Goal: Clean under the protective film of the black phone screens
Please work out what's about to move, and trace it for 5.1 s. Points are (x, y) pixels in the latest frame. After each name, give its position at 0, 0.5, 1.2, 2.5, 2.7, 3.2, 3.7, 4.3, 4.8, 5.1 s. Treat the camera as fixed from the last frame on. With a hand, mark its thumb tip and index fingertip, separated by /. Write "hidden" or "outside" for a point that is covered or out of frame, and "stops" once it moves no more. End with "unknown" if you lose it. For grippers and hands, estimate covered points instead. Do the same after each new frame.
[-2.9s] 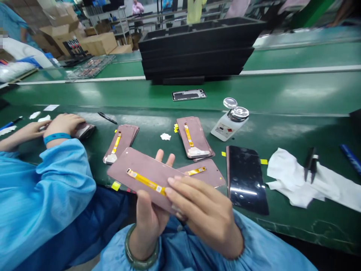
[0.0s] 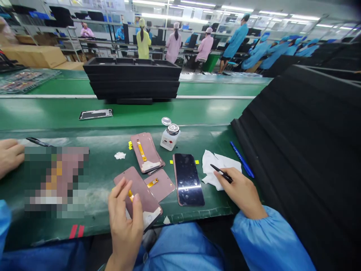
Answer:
phone screen with pink back and orange cable: (141, 199) (141, 199) (141, 199) (141, 199) (141, 199) (140, 201) (142, 200) (146, 218) (151, 230) (154, 234)
black tweezers with white band: (222, 174) (208, 177) (187, 180) (187, 235) (188, 206) (206, 133) (193, 119) (243, 153) (241, 172) (240, 171)
white cleaning cloth: (212, 166) (180, 191) (161, 184) (163, 197) (166, 198) (197, 148) (183, 133) (222, 160) (227, 173) (223, 185)
left hand: (136, 197)/(132, 182) (173, 191)/(179, 183) (159, 185)/(161, 180) (161, 197)/(156, 187) (166, 197)/(167, 198) (133, 192)/(117, 175) (137, 191)/(123, 177) (135, 187)/(127, 180) (148, 200)/(139, 192) (153, 208)/(146, 197)
right hand: (216, 174)/(217, 173) (197, 177)/(191, 186) (181, 178)/(176, 180) (172, 207)/(164, 211) (171, 194)/(169, 193) (187, 133)/(193, 134) (177, 125)/(180, 124) (219, 152)/(223, 152) (222, 168)/(223, 170) (209, 170)/(212, 170)

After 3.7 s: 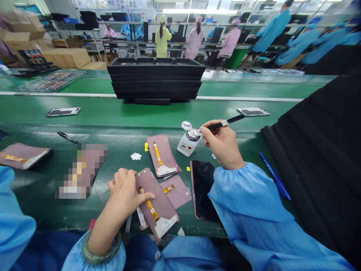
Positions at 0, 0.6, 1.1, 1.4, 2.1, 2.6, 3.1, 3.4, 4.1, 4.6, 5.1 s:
phone screen with pink back and orange cable: (156, 203) (162, 224) (171, 239) (170, 244) (167, 244) (166, 246) (166, 247) (165, 247) (165, 247) (166, 246) (167, 249)
black tweezers with white band: (221, 124) (284, 170) (277, 191) (285, 195) (212, 201) (199, 202) (195, 202) (196, 203) (196, 201) (215, 195) (195, 201)
white cleaning cloth: (203, 137) (248, 171) (253, 187) (247, 201) (180, 211) (173, 212) (171, 212) (171, 213) (172, 213) (185, 208) (172, 213)
left hand: (151, 193)/(138, 177) (151, 191)/(143, 182) (166, 209)/(155, 196) (172, 220)/(163, 204) (172, 221)/(166, 204) (169, 221)/(166, 207) (168, 220)/(165, 204) stops
right hand: (200, 129)/(203, 129) (249, 164)/(253, 164) (249, 182)/(250, 184) (236, 184)/(240, 185) (179, 204)/(183, 200) (172, 206)/(173, 202) (171, 207)/(170, 205) (171, 206)/(170, 203) (171, 205)/(170, 202) (182, 199)/(184, 196) (171, 208)/(169, 203)

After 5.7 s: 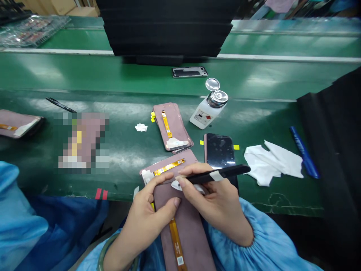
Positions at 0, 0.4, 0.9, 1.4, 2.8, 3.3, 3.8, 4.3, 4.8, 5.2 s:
phone screen with pink back and orange cable: (183, 230) (183, 231) (184, 231) (183, 231) (179, 235) (181, 245) (181, 244) (181, 237) (153, 216) (144, 222)
black tweezers with white band: (213, 175) (213, 178) (213, 177) (223, 171) (226, 174) (222, 187) (216, 189) (241, 174) (169, 190) (181, 194)
white cleaning cloth: (178, 185) (179, 187) (179, 186) (181, 184) (182, 189) (177, 196) (175, 195) (190, 182) hidden hidden
left hand: (178, 196)/(174, 176) (178, 197)/(172, 177) (179, 195)/(173, 175) (180, 196)/(174, 175) (175, 201)/(168, 179) (178, 207)/(171, 183) (178, 206)/(170, 183) (179, 205)/(171, 188) (135, 189)/(140, 163) (114, 193)/(142, 163)
right hand: (181, 180)/(179, 177) (181, 181)/(180, 179) (183, 181)/(183, 178) (188, 176)/(189, 175) (185, 179)/(186, 175) (181, 192)/(179, 189) (180, 191)/(178, 190) (195, 174)/(197, 171) (163, 206)/(178, 230) (155, 214)/(169, 222)

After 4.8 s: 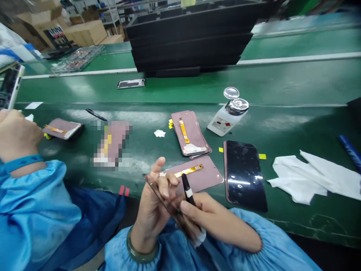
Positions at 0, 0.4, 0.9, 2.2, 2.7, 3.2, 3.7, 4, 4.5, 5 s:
phone screen with pink back and orange cable: (174, 211) (165, 215) (177, 226) (181, 222) (180, 220) (166, 209) (181, 210) (184, 202) (198, 174) (190, 176)
black tweezers with white band: (188, 190) (200, 196) (226, 205) (226, 238) (263, 188) (319, 175) (230, 216) (222, 215) (283, 173) (269, 162)
white cleaning cloth: hidden hidden hidden hidden (215, 193) (240, 165) stops
left hand: (158, 184)/(161, 163) (141, 184)/(163, 162) (174, 196)/(167, 171) (176, 191)/(169, 169) (171, 185)/(174, 173) (158, 179)/(160, 170) (164, 166)/(178, 171) (176, 185)/(189, 172) (223, 184)/(203, 152) (179, 129)/(174, 127)
right hand: (183, 202)/(197, 230) (175, 210)/(188, 221) (191, 191)/(187, 188) (189, 209)/(186, 210) (217, 185)/(213, 194) (286, 159)/(262, 152) (215, 211)/(204, 186) (205, 201)/(194, 199) (260, 162)/(245, 167) (261, 158)/(256, 160)

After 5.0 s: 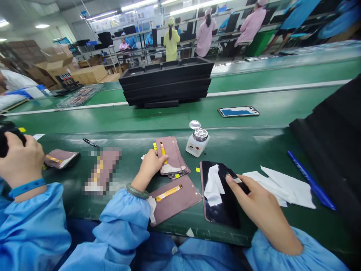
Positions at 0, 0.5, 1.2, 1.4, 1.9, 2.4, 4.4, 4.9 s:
phone screen with pink back and orange cable: (171, 155) (161, 215) (165, 242) (160, 249) (153, 250) (151, 250) hidden (150, 222)
black tweezers with white band: (238, 181) (193, 181) (189, 244) (196, 267) (183, 260) (181, 258) (333, 171) (269, 199)
white cleaning cloth: (290, 187) (290, 187) (290, 187) (290, 187) (290, 187) (290, 187) (285, 178) (209, 185)
left hand: (165, 154)/(162, 152) (166, 201)/(175, 201) (162, 228)/(156, 195) (156, 244)/(154, 205) (148, 247)/(142, 208) (149, 241)/(151, 212) unknown
right hand: (228, 178)/(230, 179) (182, 181)/(175, 184) (179, 220)/(174, 220) (169, 228)/(175, 240) (170, 235)/(154, 230) (168, 233)/(155, 227) (294, 168)/(300, 173) (228, 195)/(225, 193)

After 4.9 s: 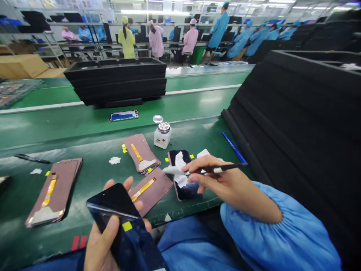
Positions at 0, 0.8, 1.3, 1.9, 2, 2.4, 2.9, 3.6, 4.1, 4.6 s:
phone screen with pink back and orange cable: (125, 230) (154, 215) (162, 217) (151, 238) (151, 238) (148, 235) (148, 231) (150, 231) (153, 231) (152, 234)
black tweezers with white band: (214, 169) (192, 175) (180, 177) (159, 185) (154, 184) (148, 184) (146, 183) (147, 182) (146, 182) (154, 179)
white cleaning cloth: (176, 172) (170, 186) (166, 194) (171, 212) hidden hidden hidden hidden hidden (158, 193)
left hand: (121, 210)/(110, 184) (152, 242)/(162, 199) (164, 243)/(166, 198) (144, 226)/(131, 193) (144, 226)/(132, 193) (143, 222)/(131, 192) (144, 219)/(134, 193) (145, 217)/(136, 192) (145, 216)/(131, 195) (143, 218)/(130, 199)

